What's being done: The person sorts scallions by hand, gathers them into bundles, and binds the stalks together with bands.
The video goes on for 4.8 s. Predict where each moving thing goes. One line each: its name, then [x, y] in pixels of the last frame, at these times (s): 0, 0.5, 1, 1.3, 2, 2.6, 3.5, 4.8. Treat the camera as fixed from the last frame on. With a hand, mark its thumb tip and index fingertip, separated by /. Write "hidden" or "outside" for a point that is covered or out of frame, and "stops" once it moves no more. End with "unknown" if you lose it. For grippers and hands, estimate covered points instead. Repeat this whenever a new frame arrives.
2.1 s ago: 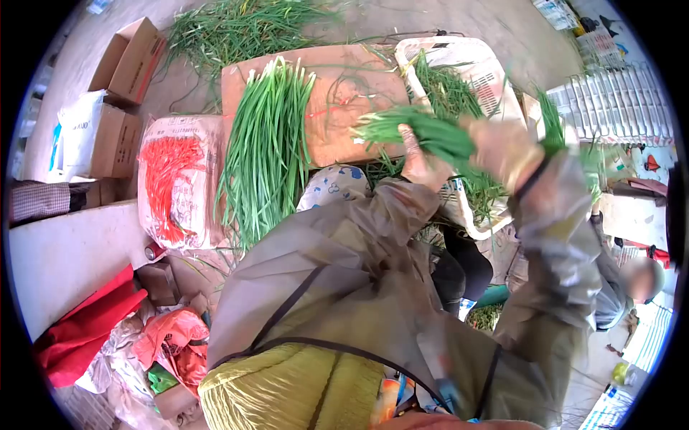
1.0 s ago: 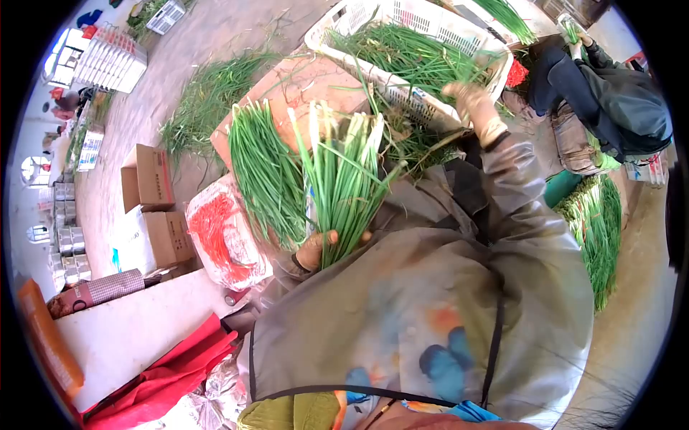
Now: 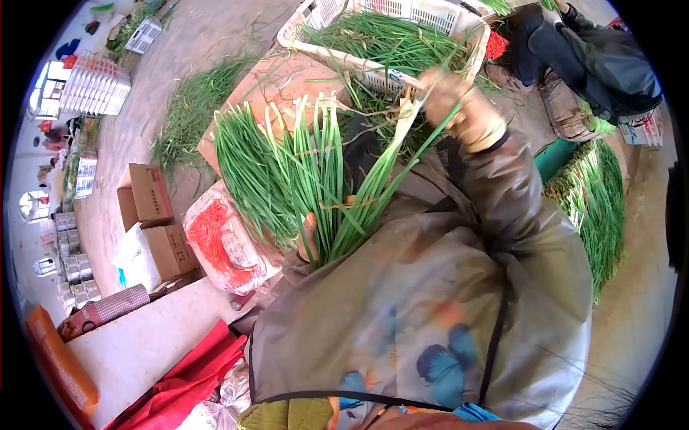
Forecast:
bunch of scallions: [326, 183] [331, 183] [328, 182] [327, 179] [293, 187] [302, 179] [319, 174] [322, 161]
left hand: [315, 214]/[341, 191] [321, 219]/[344, 192] [337, 223]/[341, 199] [341, 231]/[343, 198] [315, 233]/[328, 207] [314, 231]/[328, 189] [329, 230]/[341, 202] [344, 222]/[341, 188]
right hand: [432, 77]/[420, 82] [367, 147]/[362, 132] [367, 142]/[368, 149] [426, 82]/[430, 99] [368, 168]/[367, 180] [361, 158]/[362, 185] [340, 129]/[331, 130] [347, 102]/[351, 104]

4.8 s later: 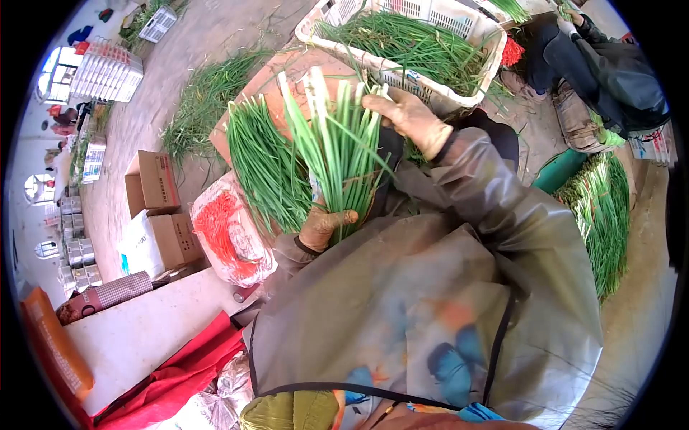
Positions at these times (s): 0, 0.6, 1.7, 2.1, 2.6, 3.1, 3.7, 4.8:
bunch of scallions: [339, 156] [325, 170] [315, 153] [292, 147] [337, 144] [334, 152] [370, 144] [344, 147]
left hand: [358, 218]/[356, 184] [325, 200]/[335, 178] [329, 186]/[331, 162] [313, 192]/[317, 171] [341, 198]/[355, 174] [337, 187]/[328, 154] [330, 188]/[327, 157] [313, 98]/[328, 94]
right hand: [367, 98]/[370, 101] [361, 118]/[354, 113] [353, 115]/[352, 98] [397, 74]/[403, 67] [356, 73]/[357, 73] [384, 76]/[384, 74] [368, 87]/[363, 78] [356, 136]/[356, 120]

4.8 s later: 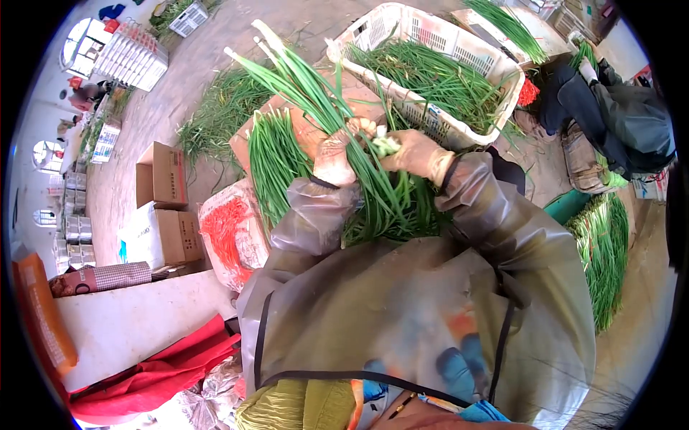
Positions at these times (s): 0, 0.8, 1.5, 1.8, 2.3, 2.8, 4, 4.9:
bunch of scallions: [371, 172] [411, 164] [421, 181] [420, 172] [391, 177] [386, 187] [422, 212] [472, 172]
left hand: [350, 122]/[364, 121] [355, 190]/[360, 181] [344, 194]/[360, 204] [342, 191]/[351, 191] [341, 192]/[365, 193] [357, 160]/[362, 153] [345, 167]/[346, 166] [338, 148]/[334, 134]
right hand: [383, 163]/[384, 148] [396, 104]/[394, 97] [409, 128]/[398, 125] [411, 116]/[410, 106] [383, 122]/[377, 113] [374, 155]/[373, 145] [440, 181]/[436, 171] [504, 112]/[481, 100]

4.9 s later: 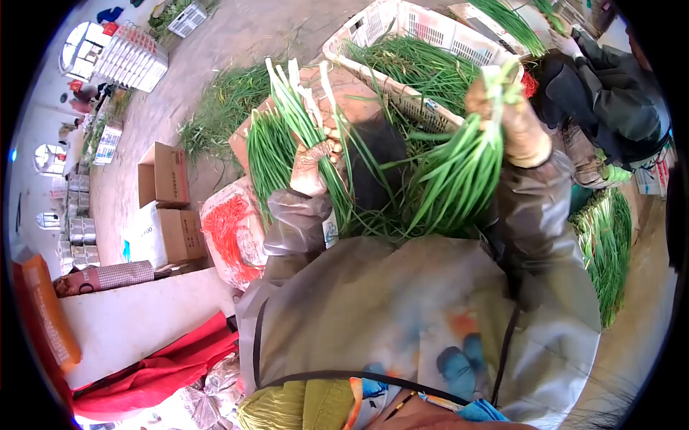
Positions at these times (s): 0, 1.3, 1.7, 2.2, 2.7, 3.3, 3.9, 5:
bunch of scallions: [463, 167] [453, 138] [405, 155] [399, 176] [420, 168] [410, 160] [437, 164] [465, 147]
left hand: [330, 146]/[326, 132] [348, 122]/[345, 113] [340, 156]/[340, 141] [354, 172]/[351, 156] [349, 160]/[365, 145] [370, 178]/[362, 146] [352, 156]/[341, 130] [387, 111]/[372, 82]
right hand: [492, 104]/[469, 93] [462, 74]/[455, 70] [378, 97]/[372, 90] [379, 122]/[369, 113] [425, 91]/[419, 91] [404, 93]/[404, 85] [416, 104]/[407, 98] [466, 66]/[452, 55]

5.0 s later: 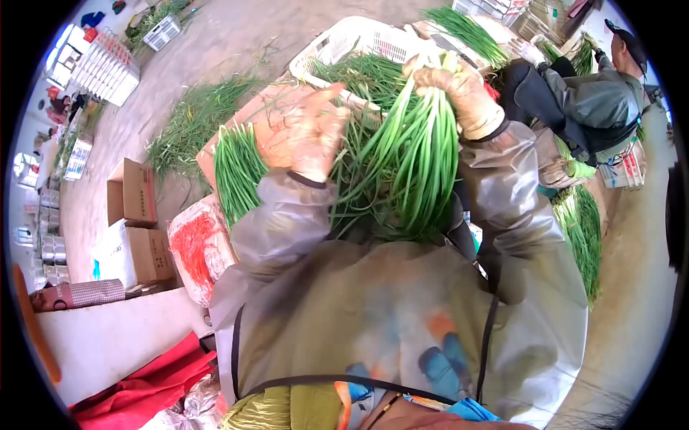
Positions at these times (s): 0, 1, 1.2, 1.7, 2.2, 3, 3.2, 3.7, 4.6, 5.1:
bunch of scallions: [422, 150] [331, 148] [343, 187] [339, 198] [333, 192] [333, 189] [339, 187] [330, 185] [214, 115] [196, 131]
left hand: [349, 122]/[335, 95] [286, 102]/[301, 53] [347, 160]/[363, 145] [322, 157]/[352, 153] [322, 155]/[341, 136] [331, 160]/[353, 128] [342, 157]/[365, 141] [346, 153]/[351, 127] [314, 124]/[313, 114] [166, 67]/[173, 50]
right hand: [422, 76]/[410, 67] [314, 40]/[303, 40] [306, 101]/[319, 65] [300, 118]/[300, 100] [332, 126]/[335, 124] [356, 84]/[356, 76] [322, 133]/[311, 122] [323, 38]/[318, 42] [360, 108]/[357, 107] [197, 105]/[199, 68]

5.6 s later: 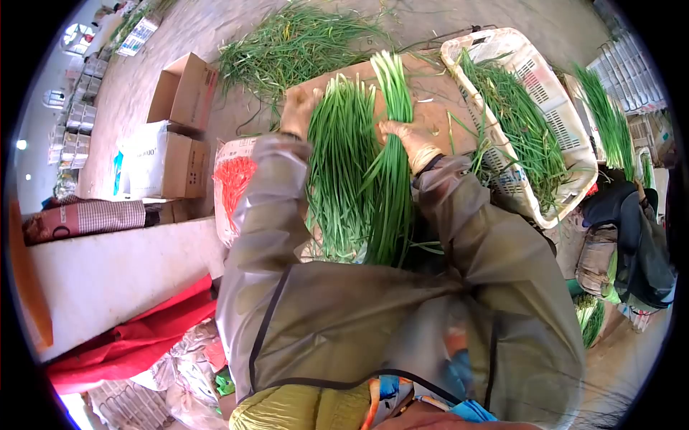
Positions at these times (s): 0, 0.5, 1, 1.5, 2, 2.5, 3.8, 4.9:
bunch of scallions: [394, 156] [358, 143] [364, 153] [353, 159] [351, 154] [351, 156] [365, 161] [362, 163]
pile of sorted scallions: [341, 161] [343, 143] [347, 152] [337, 159] [339, 152] [338, 154] [361, 163] [357, 164]
red tie band: [401, 116] [401, 116] [401, 116] [386, 123] [388, 125] [385, 128] [380, 128] [373, 119]
left hand: [322, 96]/[310, 89] [353, 134]/[326, 122] [365, 156]/[329, 136] [303, 125]/[298, 123] [306, 123]/[307, 120] [286, 110]/[286, 110] [380, 117]/[375, 114] [369, 114]/[367, 110]
right hand: [380, 122]/[381, 122] [346, 137]/[369, 123] [347, 137]/[376, 122] [339, 147]/[372, 117] [340, 146]/[374, 119] [341, 147]/[373, 119] [390, 123]/[393, 122] [372, 122]/[374, 119]

